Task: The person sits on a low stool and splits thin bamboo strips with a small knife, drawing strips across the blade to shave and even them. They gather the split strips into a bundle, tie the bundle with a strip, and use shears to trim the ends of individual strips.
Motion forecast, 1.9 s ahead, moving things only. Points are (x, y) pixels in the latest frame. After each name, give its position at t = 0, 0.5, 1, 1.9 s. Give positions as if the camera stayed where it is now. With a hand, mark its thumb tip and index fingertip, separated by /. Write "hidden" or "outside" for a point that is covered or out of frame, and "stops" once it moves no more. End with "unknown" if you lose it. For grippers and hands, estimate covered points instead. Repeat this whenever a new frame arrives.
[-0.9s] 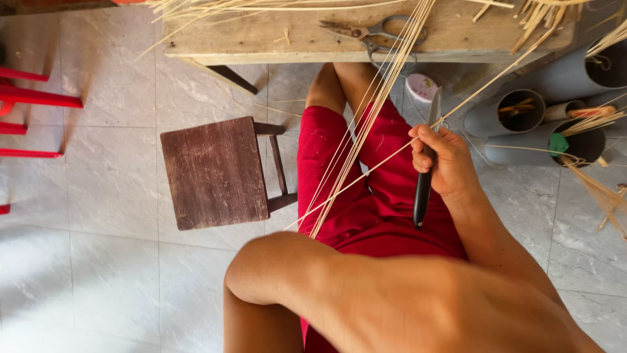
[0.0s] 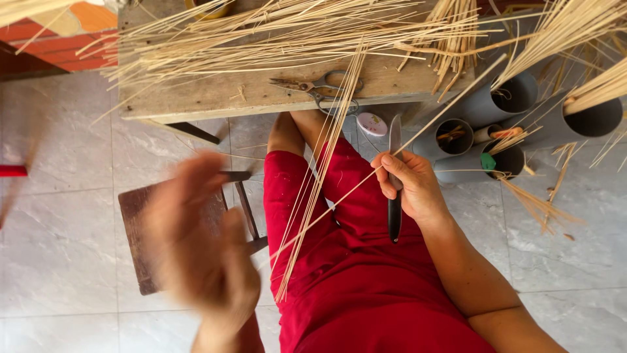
left hand: (234, 194)/(201, 164) (110, 220)/outside (112, 222)/outside (310, 209)/(320, 199)
right hand: (388, 158)/(377, 165) (393, 155)/(383, 163) (393, 156)/(383, 164) (400, 147)/(378, 132)

